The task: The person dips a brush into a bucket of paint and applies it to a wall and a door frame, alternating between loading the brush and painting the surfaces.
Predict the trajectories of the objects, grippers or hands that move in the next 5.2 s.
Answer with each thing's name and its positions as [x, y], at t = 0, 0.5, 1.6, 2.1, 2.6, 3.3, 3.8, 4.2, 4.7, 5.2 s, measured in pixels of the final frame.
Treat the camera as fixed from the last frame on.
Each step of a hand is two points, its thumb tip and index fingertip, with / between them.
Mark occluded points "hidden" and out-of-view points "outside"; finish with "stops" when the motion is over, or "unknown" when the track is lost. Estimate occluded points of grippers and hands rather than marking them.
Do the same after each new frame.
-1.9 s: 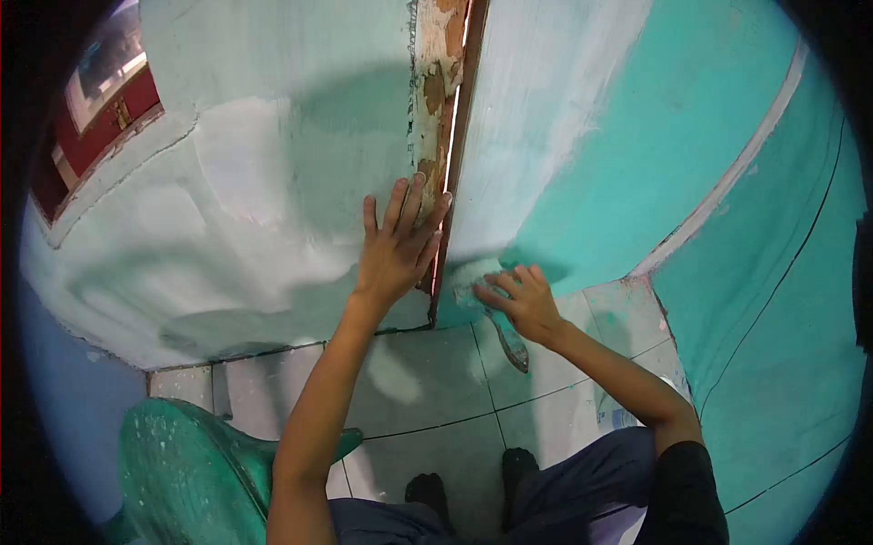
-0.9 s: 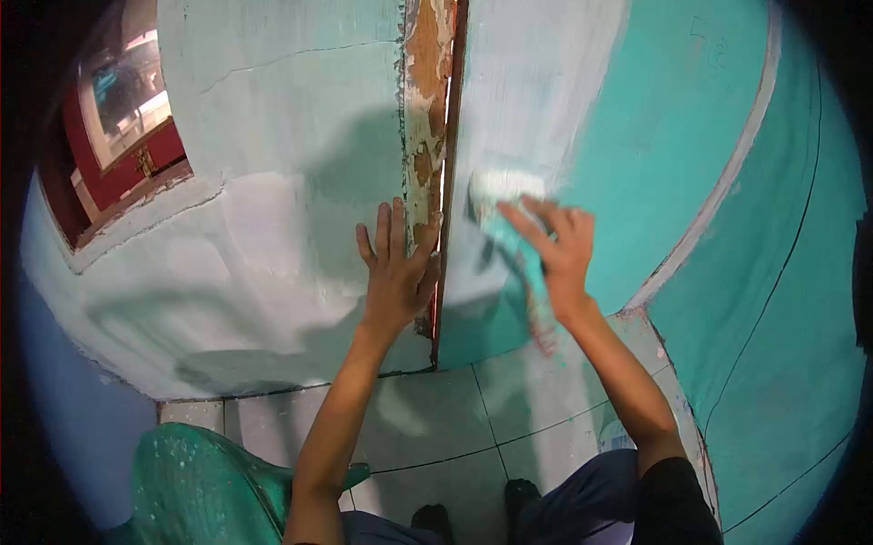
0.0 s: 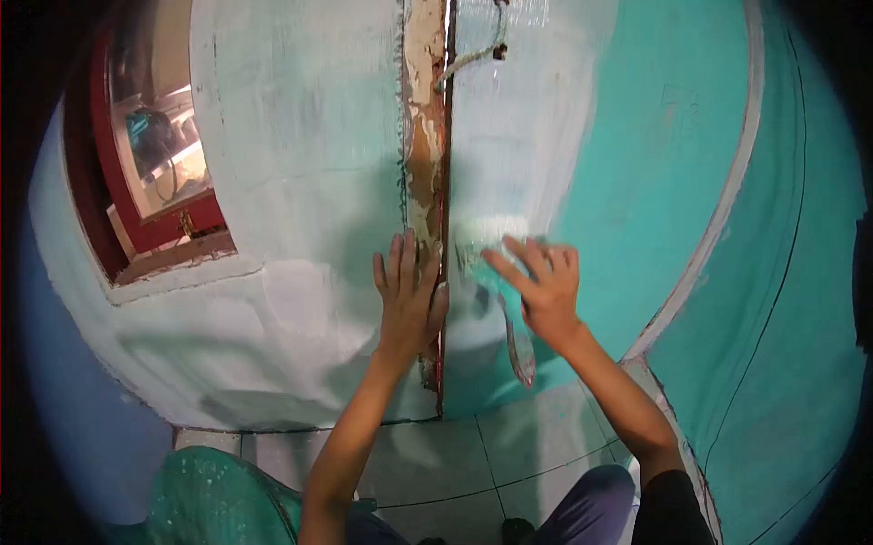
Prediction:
wide green paintbrush: [503, 283] [480, 395] [479, 412] [477, 411] [477, 402] [471, 405] [469, 404] [462, 400] [463, 405] [478, 380]
left hand: [439, 286]/[437, 244] [430, 352]/[439, 324] [424, 356]/[435, 329] [424, 356]/[435, 329] [425, 357]/[438, 331] [424, 357]/[436, 329] [415, 356]/[428, 328] [411, 353]/[425, 324] [407, 356]/[425, 326] [414, 350]/[423, 319]
right hand: [528, 273]/[490, 245] [494, 384]/[467, 378] [482, 405]/[454, 396] [482, 406]/[455, 397] [484, 397]/[462, 387] [475, 398]/[452, 390] [477, 396]/[451, 387] [470, 391]/[449, 381] [467, 398]/[447, 390] [484, 387]/[462, 373]

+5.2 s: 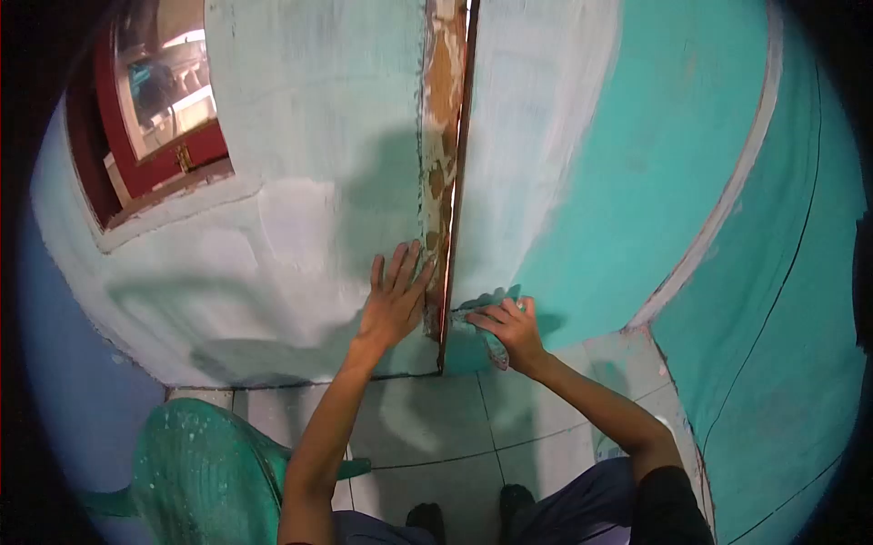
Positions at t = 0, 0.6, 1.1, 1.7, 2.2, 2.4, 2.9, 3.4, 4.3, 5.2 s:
wide green paintbrush: [486, 327] [544, 154] [556, 153] [510, 305] [579, 368] [633, 396] [668, 461] [658, 453] [648, 458] [652, 473]
left hand: [419, 290]/[431, 255] [445, 224]/[447, 178] [453, 219]/[456, 172] [460, 243]/[452, 196] [518, 336]/[517, 300] [585, 372]/[596, 344] [633, 451]/[642, 442] [634, 447]/[643, 425] [627, 451]/[634, 428] [630, 456]/[639, 432]
right hand: [491, 336]/[469, 318] [569, 165]/[533, 116] [571, 155]/[533, 116] [516, 295]/[489, 279] [585, 375]/[567, 351] [641, 399]/[629, 372] [663, 469]/[670, 446] [656, 459]/[661, 440] [644, 464]/[648, 445] [647, 484]/[651, 462]

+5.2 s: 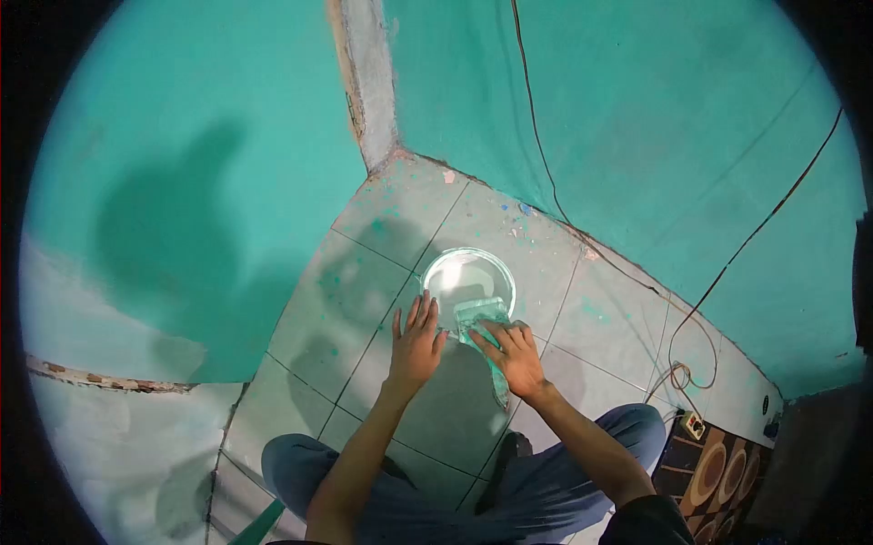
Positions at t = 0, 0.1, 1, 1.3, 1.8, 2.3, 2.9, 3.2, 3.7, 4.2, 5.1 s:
wide green paintbrush: [486, 335] [485, 345] [481, 346] [482, 342] [493, 331] [490, 339] [403, 309] [285, 371] [229, 392] [251, 389] [264, 392]
left hand: [444, 331]/[432, 298] [446, 330]/[432, 297] [440, 327]/[421, 290] [444, 333]/[422, 291] [458, 317]/[430, 279] [454, 321]/[432, 281] [355, 334]/[319, 296] [187, 375]/[150, 371] [188, 406]/[161, 384] [204, 398]/[175, 380] [220, 417]/[193, 391]
right hand: [491, 351]/[471, 327] [490, 352]/[471, 329] [481, 354]/[464, 329] [483, 352]/[462, 330] [494, 340]/[474, 317] [492, 338]/[476, 313] [408, 312]/[386, 284] [293, 366]/[252, 360] [230, 383]/[209, 397] [254, 387]/[236, 396] [268, 391]/[248, 401]

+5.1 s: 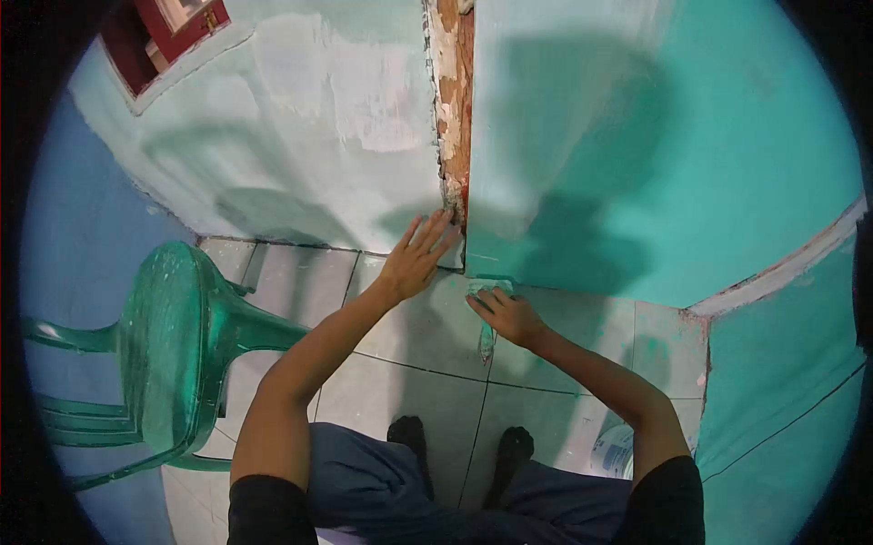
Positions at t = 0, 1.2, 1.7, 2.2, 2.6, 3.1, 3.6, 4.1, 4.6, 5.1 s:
wide green paintbrush: [488, 308] [492, 273] [480, 248] [485, 236] [491, 257] [494, 280] [506, 250] [518, 175] [529, 164] [520, 207]
left hand: [433, 261]/[459, 225] [423, 240]/[455, 204] [424, 238]/[448, 197] [423, 231]/[445, 195] [425, 230]/[445, 185] [425, 233]/[450, 191] [442, 237]/[463, 193] [445, 176]/[441, 126] [449, 174]/[443, 129] [434, 160]/[439, 109]
right hand: [490, 311]/[471, 293] [494, 267]/[478, 250] [482, 250]/[461, 228] [492, 232]/[471, 202] [497, 254]/[478, 231] [498, 274]/[484, 254] [514, 250]/[496, 223] [529, 181]/[501, 144] [531, 167]/[508, 126] [529, 204]/[501, 174]

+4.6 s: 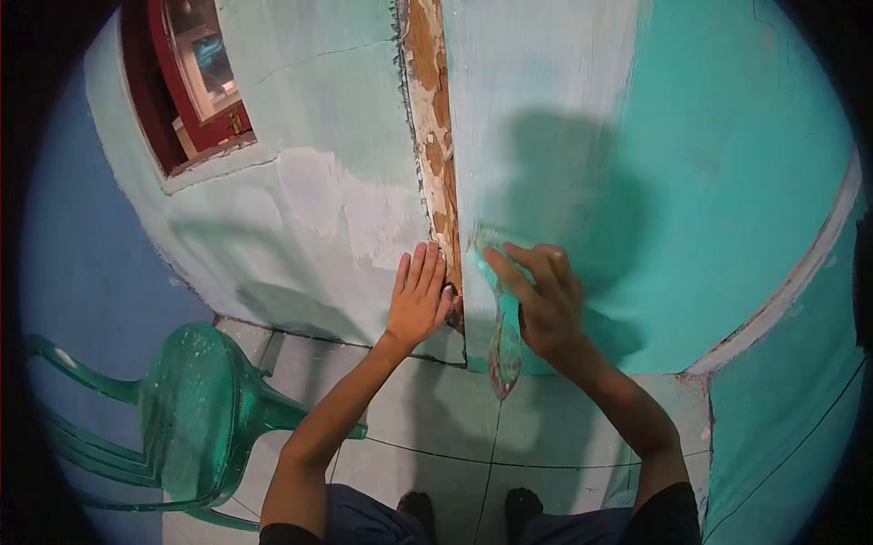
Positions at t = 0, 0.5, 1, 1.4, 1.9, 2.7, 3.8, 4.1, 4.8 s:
wide green paintbrush: [503, 289] [499, 321] [507, 325] [543, 217] [515, 188] [518, 261] [492, 384] [500, 362] [487, 391]
left hand: [446, 288]/[439, 250] [432, 280]/[434, 239] [450, 281]/[450, 230] [450, 282]/[454, 234] [443, 266]/[441, 217] [443, 287]/[456, 237] [441, 347]/[449, 310] [449, 352]/[462, 317] [442, 358]/[449, 322]
right hand: [507, 290]/[485, 261] [507, 318]/[482, 298] [514, 325]/[487, 303] [547, 221]/[509, 177] [532, 202]/[476, 155] [524, 268]/[487, 244] [500, 378]/[480, 366] [507, 361]/[487, 349] [492, 392]/[472, 379]

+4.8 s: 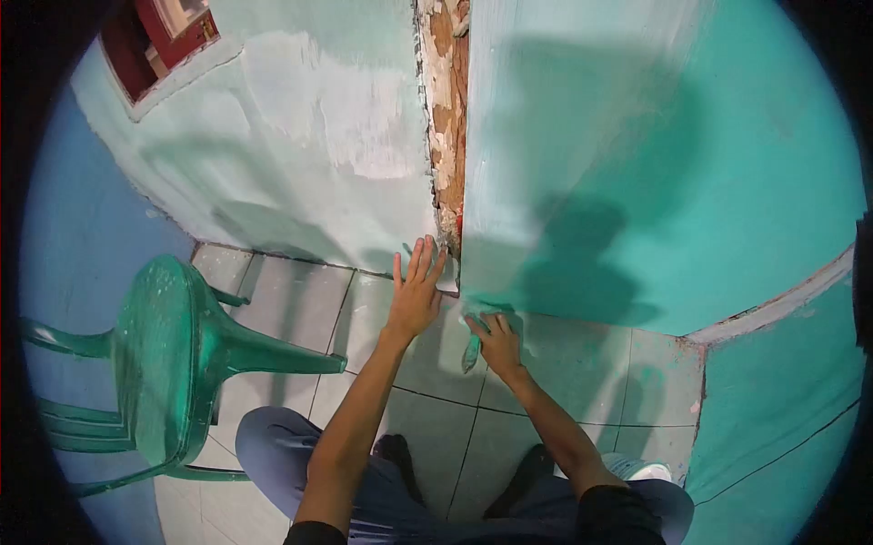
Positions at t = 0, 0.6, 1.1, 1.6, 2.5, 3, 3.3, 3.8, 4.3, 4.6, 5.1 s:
wide green paintbrush: [480, 327] [471, 323] [467, 332] [476, 319] [473, 325] [467, 326] [482, 300] [493, 261] [500, 289] [519, 233] [534, 181]
right hand: [485, 329]/[464, 312] [477, 326]/[458, 310] [471, 338]/[450, 320] [478, 320]/[460, 302] [483, 321]/[461, 308] [474, 326]/[452, 309] [492, 297]/[470, 281] [510, 251]/[480, 228] [513, 273]/[483, 258] [529, 226]/[493, 201] [541, 168]/[502, 130]

